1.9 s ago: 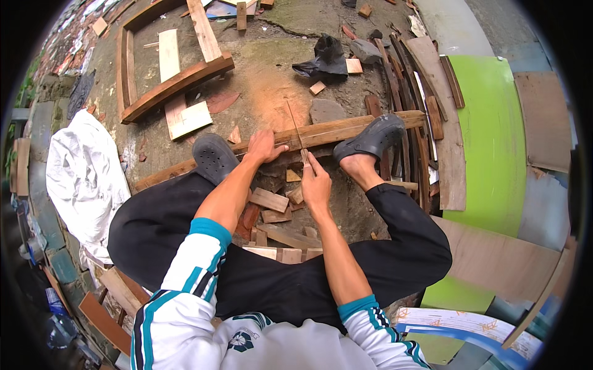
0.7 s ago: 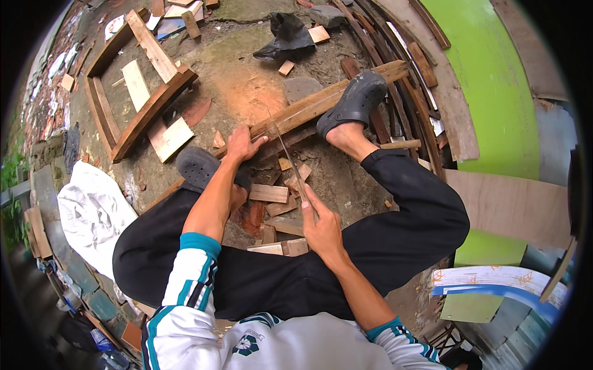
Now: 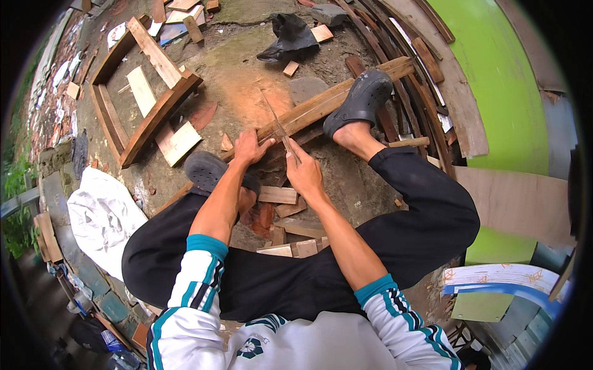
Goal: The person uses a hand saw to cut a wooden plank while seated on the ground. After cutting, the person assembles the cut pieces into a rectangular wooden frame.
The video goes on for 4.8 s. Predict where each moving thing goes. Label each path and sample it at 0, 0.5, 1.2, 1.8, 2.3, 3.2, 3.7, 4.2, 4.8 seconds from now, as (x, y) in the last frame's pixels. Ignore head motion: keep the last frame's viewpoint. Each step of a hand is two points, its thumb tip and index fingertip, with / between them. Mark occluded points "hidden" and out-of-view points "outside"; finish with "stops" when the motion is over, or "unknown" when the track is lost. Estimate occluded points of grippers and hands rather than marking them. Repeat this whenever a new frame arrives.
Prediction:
hand saw with wooden handle: (282, 131) (284, 133) (310, 182) (279, 130) (311, 192) (304, 179) (284, 129) (303, 180) (280, 129)
right hand: (290, 154)/(291, 138) (294, 158)/(294, 144) (327, 217)/(325, 200) (289, 147)/(290, 136) (330, 228)/(330, 209) (320, 206)/(319, 189) (296, 149)/(297, 136) (319, 211)/(320, 193) (292, 152)/(294, 141)

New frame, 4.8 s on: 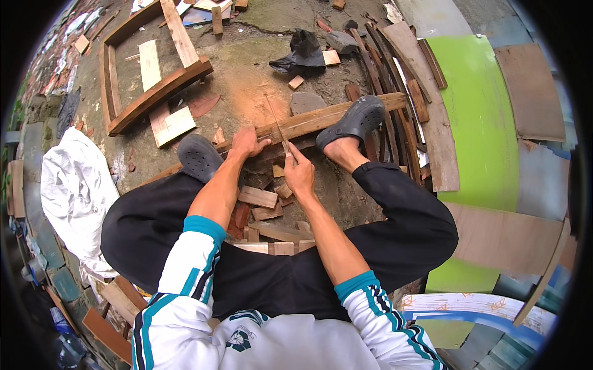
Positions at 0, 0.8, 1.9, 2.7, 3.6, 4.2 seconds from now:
hand saw with wooden handle: (281, 132) (341, 205) (320, 179) (293, 173) (287, 152) (287, 155)
left hand: (270, 143)/(253, 131) (267, 139)/(252, 120) (282, 179)/(286, 165) (265, 152)/(252, 129) stops
right hand: (287, 155)/(290, 146) (362, 248)/(361, 230) (331, 223)/(342, 196) (299, 209)/(304, 187) (293, 179)/(297, 160) (289, 182)/(297, 162)

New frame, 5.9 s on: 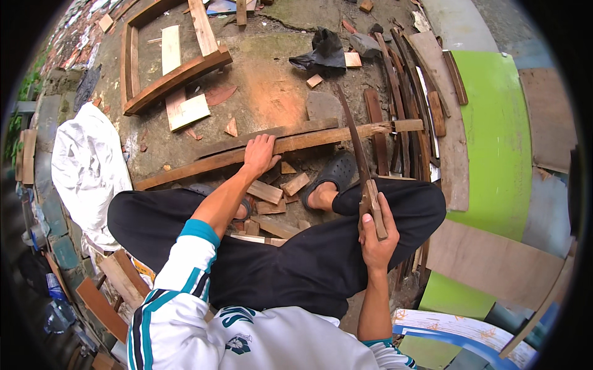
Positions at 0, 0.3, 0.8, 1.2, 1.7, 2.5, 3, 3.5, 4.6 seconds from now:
hand saw with wooden handle: (363, 166) (364, 162) (356, 160) (354, 161) (351, 156) (352, 157) (345, 156) (342, 154) (323, 153)
long brown wooden plank: (282, 145) (282, 141) (284, 143) (286, 153) (280, 148) (279, 137) (278, 123) (280, 122) (282, 126)
left hand: (277, 158)/(272, 138) (296, 152)/(293, 132) (262, 159)/(269, 137) (260, 167)/(269, 143) (263, 163)/(267, 140) (258, 155)/(261, 128) (268, 127)/(262, 115) (270, 133)/(269, 118) (272, 128)/(273, 124)
right hand: (367, 214)/(378, 194) (368, 211)/(380, 192) (362, 209)/(371, 191) (360, 207)/(370, 189) (357, 204)/(368, 184) (357, 203)/(369, 185) (350, 201)/(360, 183) (347, 201)/(357, 182) (333, 203)/(345, 181)

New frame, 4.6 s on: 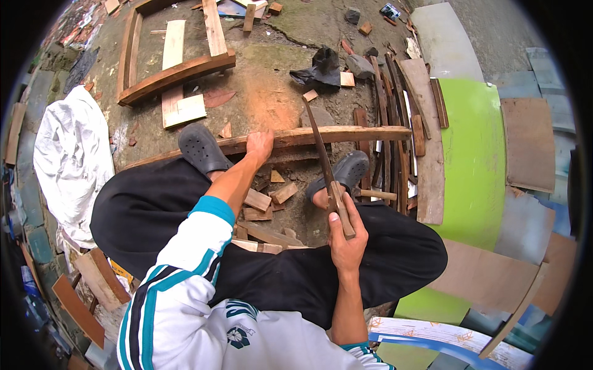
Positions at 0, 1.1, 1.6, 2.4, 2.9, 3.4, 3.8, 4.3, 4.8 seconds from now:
hand saw with wooden handle: (326, 168) (303, 173) (300, 164) (301, 167) (300, 153) (297, 137) (296, 135) (292, 129) (296, 130)
left hand: (266, 140)/(267, 135) (284, 138)/(274, 131) (281, 130)/(271, 131) (284, 132)/(274, 131) (281, 126)/(271, 131) (281, 138)/(268, 128) (274, 146)/(265, 126) (276, 144)/(266, 127) (276, 142)/(267, 127)
right hand: (333, 215)/(344, 196) (301, 212)/(310, 192) (296, 198)/(305, 180) (297, 202)/(306, 183) (294, 185)/(304, 167) (296, 162)/(304, 147) (297, 157)/(304, 143) (290, 149)/(297, 137) (297, 154)/(306, 140)

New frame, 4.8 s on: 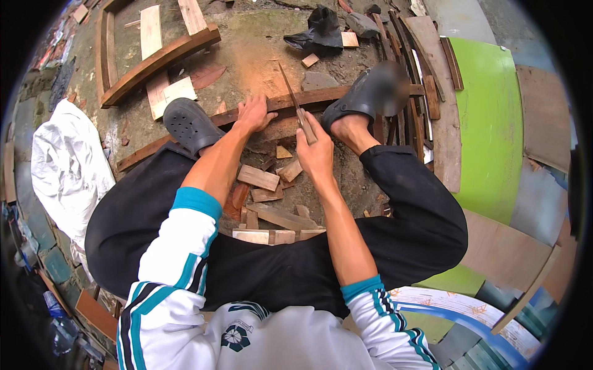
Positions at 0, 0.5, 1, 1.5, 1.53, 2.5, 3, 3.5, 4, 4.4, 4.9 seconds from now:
hand saw with wooden handle: (296, 104) (293, 101) (293, 93) (294, 100) (295, 91) (293, 101) (294, 99) (295, 99) (295, 121) (302, 139) (293, 111)
right hand: (301, 130)/(309, 112) (296, 128)/(303, 111) (297, 121)/(304, 104) (298, 131)/(305, 114) (296, 126)/(303, 111) (297, 131)/(305, 113) (299, 130)/(307, 113) (300, 128)/(308, 112) (293, 153)/(301, 134) (305, 173)/(313, 149) (300, 141)/(305, 117)

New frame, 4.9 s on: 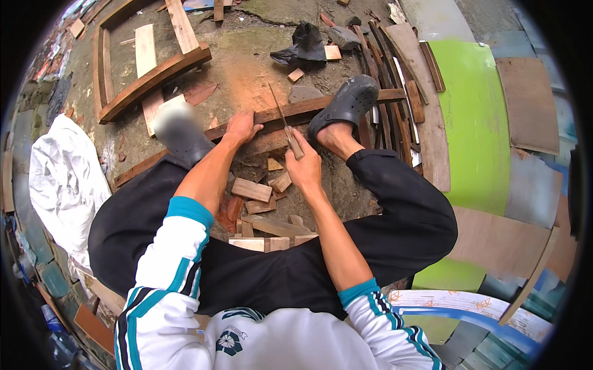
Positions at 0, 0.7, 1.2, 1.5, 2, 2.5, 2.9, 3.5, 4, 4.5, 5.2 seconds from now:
hand saw with wooden handle: (284, 122) (293, 161) (288, 144) (283, 106) (286, 126) (293, 159) (297, 173) (295, 163) (292, 158) (298, 171) (283, 107)
left hand: (261, 126)/(251, 115) (264, 134)/(251, 115) (264, 136)/(250, 118) (269, 136)/(255, 116) (264, 139)/(250, 118) stops
right hand: (291, 150)/(296, 128) (302, 202)/(306, 174) (297, 185)/(300, 158) (287, 135)/(292, 115) (292, 159)/(296, 133) (303, 199)/(306, 172) (307, 219)/(308, 190) (305, 207)/(307, 180) (302, 201)/(303, 175) (306, 215)/(310, 188) (289, 134)/(294, 116)

